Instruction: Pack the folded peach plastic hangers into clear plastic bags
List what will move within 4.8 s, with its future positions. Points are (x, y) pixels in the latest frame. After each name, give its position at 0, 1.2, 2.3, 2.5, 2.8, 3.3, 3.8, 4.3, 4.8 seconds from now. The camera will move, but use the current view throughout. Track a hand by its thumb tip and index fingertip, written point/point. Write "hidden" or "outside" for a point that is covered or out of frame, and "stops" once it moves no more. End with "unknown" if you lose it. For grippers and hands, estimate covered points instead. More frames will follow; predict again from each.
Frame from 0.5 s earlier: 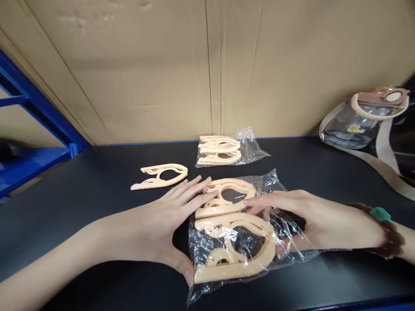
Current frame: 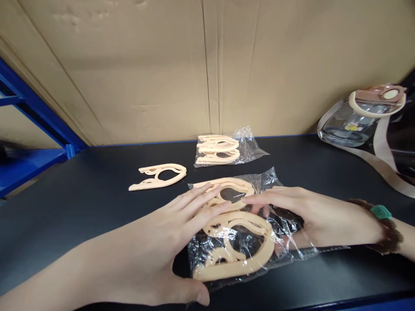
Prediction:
folded peach plastic hanger: (159, 176) (160, 176) (257, 245) (270, 212) (307, 176) (277, 204) (259, 206) (239, 202) (230, 205)
left hand: (203, 299)/(230, 202) (147, 185)/(160, 160) (231, 272)/(266, 220) (230, 263)/(247, 191) (201, 281)/(213, 183) (196, 276)/(213, 184) (197, 277)/(213, 184) (205, 280)/(217, 184) (211, 280)/(221, 185)
right hand: (274, 250)/(240, 201) (268, 231)/(243, 196) (269, 264)/(243, 234) (277, 225)/(252, 192) (301, 181)/(285, 155) (280, 222)/(254, 186) (283, 221)/(256, 168) (271, 212)/(250, 172) (265, 193)/(256, 170)

